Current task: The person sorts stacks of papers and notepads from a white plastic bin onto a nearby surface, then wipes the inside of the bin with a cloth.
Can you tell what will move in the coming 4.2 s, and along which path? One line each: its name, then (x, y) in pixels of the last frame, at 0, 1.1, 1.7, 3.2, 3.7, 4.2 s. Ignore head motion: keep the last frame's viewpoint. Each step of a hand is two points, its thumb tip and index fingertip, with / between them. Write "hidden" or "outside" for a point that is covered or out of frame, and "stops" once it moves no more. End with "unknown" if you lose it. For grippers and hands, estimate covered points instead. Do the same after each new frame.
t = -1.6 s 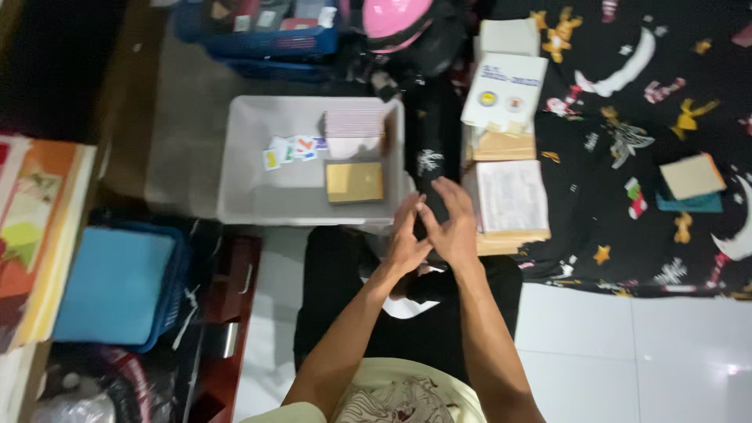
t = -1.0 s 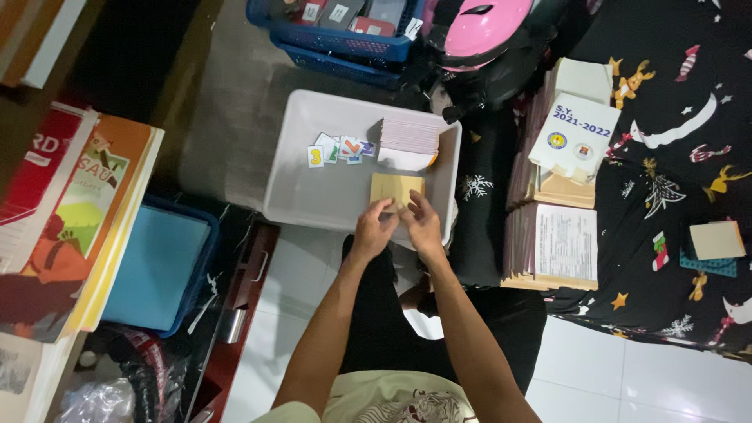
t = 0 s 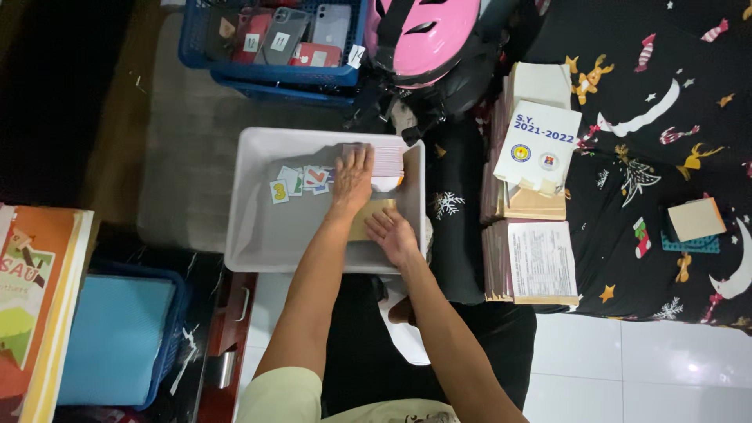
stack of pink booklets: (382, 165) (402, 182) (424, 208) (434, 227) (436, 232) (454, 233)
stack of tan notepads with orange binding: (370, 219) (370, 219) (370, 219) (371, 225) (351, 187) (414, 240)
left hand: (366, 171)/(369, 144) (397, 238)/(398, 223) (397, 203)/(389, 186) (371, 226)/(361, 201) (348, 189)/(336, 181) (407, 244)/(389, 212)
right hand: (390, 210)/(384, 210) (417, 197)/(406, 188) (443, 204)/(417, 187) (441, 229)/(439, 213) (438, 231)/(452, 213) (442, 233)/(435, 213)

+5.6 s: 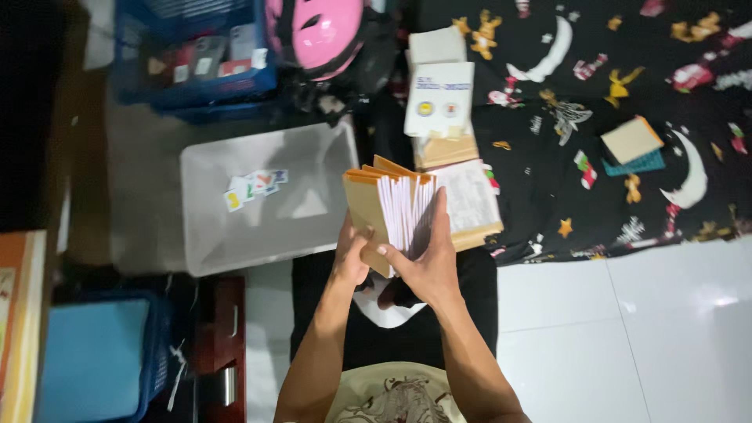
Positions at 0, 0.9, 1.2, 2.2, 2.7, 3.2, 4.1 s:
stack of pink booklets: (408, 214) (528, 280) (514, 251) hidden hidden hidden hidden
stack of tan notepads with orange binding: (369, 217) (519, 263) (510, 232) (500, 214) stops
left hand: (370, 227)/(366, 196) (513, 278)/(498, 248) (508, 247)/(480, 221) (515, 241)/(500, 214) (503, 263)/(505, 230) (448, 264)/(452, 242) (408, 283)/(414, 265)
right hand: (383, 251)/(447, 189) (541, 272)/(542, 257) (531, 237)/(524, 224) (522, 206)/(540, 197) (570, 233)/(612, 211) (469, 271)/(480, 245) (452, 319)/(459, 286)

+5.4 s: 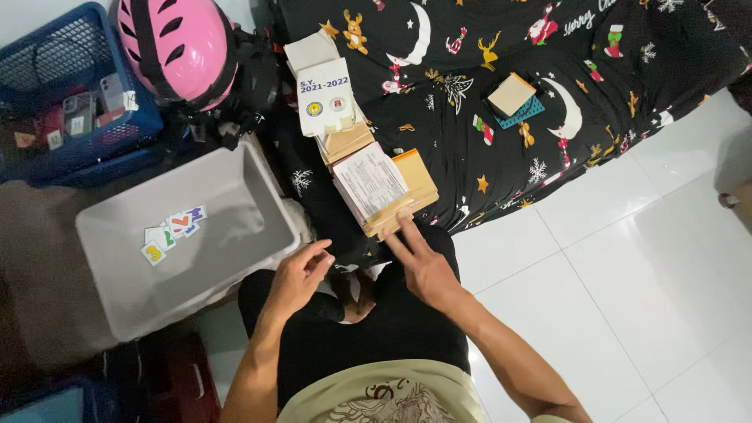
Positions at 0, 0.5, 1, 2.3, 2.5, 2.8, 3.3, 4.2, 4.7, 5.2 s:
left hand: (332, 260)/(331, 241) (375, 236)/(404, 227) (394, 292)/(504, 356) (426, 201)/(484, 202) (390, 156)/(457, 166) (362, 280)/(418, 290) (339, 276)/(390, 259) (314, 290)/(340, 276) (286, 293)/(283, 279) (259, 285)/(245, 269)
right hand: (411, 262)/(386, 230) (374, 306)/(365, 271) (382, 323)/(374, 288) (381, 320)/(365, 293) (370, 311)/(356, 272) (356, 282)/(337, 267) (357, 279)/(338, 264) (354, 323)/(335, 297) (319, 297)/(306, 271) (283, 276)/(277, 257)

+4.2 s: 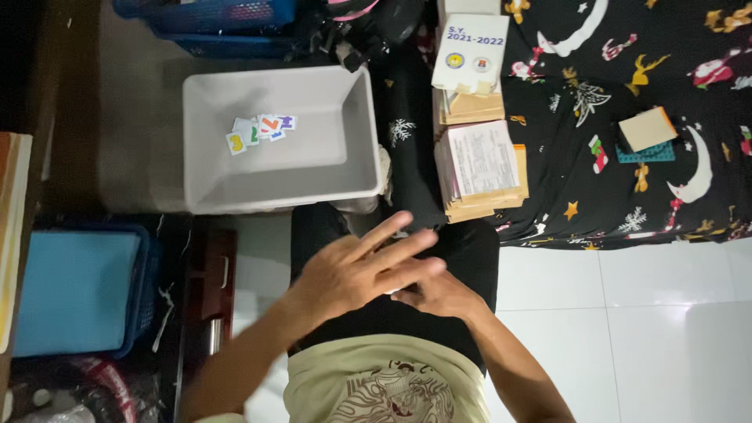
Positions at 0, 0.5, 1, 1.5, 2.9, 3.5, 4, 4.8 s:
bunch of small number cards: (266, 127) (266, 127) (266, 127) (266, 127) (333, 176) (350, 188) (350, 190) (344, 182)
left hand: (390, 256)/(432, 257) (352, 243)/(358, 229) (327, 222)/(321, 202) (270, 143)/(259, 134) (322, 187)/(323, 151) (347, 191)/(345, 174) (344, 183)/(346, 181) (339, 178)/(346, 172)
right hand: (396, 298)/(387, 264) (376, 258)/(374, 229) (345, 222)/(345, 200) (327, 187)/(327, 163) (337, 212)/(332, 199) stops

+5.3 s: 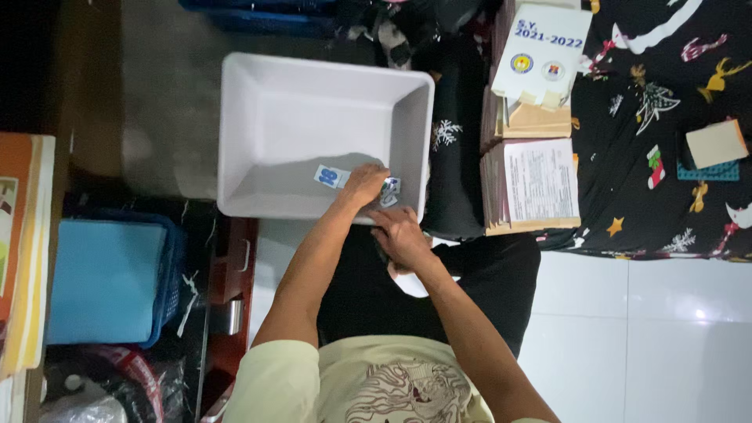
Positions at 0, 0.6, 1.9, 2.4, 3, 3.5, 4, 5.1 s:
bunch of small number cards: (385, 187) (334, 171) (351, 155) (368, 168) (350, 187) (368, 151) (381, 155) (376, 164)
card with yellow number 3: hidden hidden (375, 153) hidden hidden (366, 175) hidden hidden
left hand: (380, 177)/(383, 176) (327, 180)/(329, 162) (348, 167)/(343, 153) (362, 164)/(369, 158) (346, 200)/(345, 179) (367, 151)/(361, 148) (374, 142)/(380, 146) (367, 138)/(371, 142)
right hand: (375, 234)/(370, 214) (377, 198)/(380, 173) (375, 194)/(378, 188) (378, 183)/(377, 180) (369, 168)/(374, 167) (398, 157)/(392, 150) (386, 173)/(387, 153) (382, 175)/(383, 162)

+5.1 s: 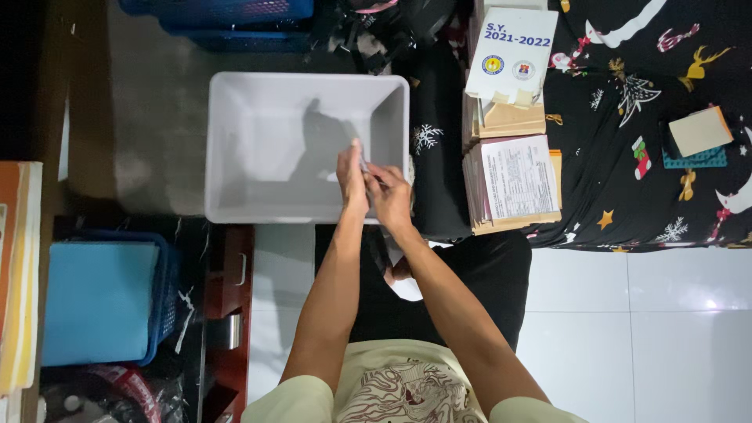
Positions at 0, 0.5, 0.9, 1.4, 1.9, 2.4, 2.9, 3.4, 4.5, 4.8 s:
bunch of small number cards: (364, 168) (359, 163) (361, 160) (354, 160) (344, 159) (354, 178) (361, 193) hidden (342, 175) (340, 175)
card with yellow number 3: hidden hidden hidden (366, 171) (388, 157) (401, 169) (407, 167) (382, 185) (436, 180) (483, 188)
left hand: (354, 143)/(359, 148) (350, 137)/(360, 159) (366, 155)/(365, 150) (354, 156)/(351, 153) (349, 157)/(351, 149) (355, 187)/(357, 184) (355, 197)/(362, 189) (362, 199)/(370, 192) (347, 182)/(350, 174) (345, 183)/(348, 173)
right hand: (370, 178)/(371, 165) (360, 179)/(368, 155) (371, 172)/(375, 157) (371, 173)/(387, 149) (396, 158)/(394, 156) (407, 176)/(410, 171) (415, 173)/(417, 166) (389, 192)/(389, 184) (446, 192)/(447, 190) (490, 207)/(491, 202)

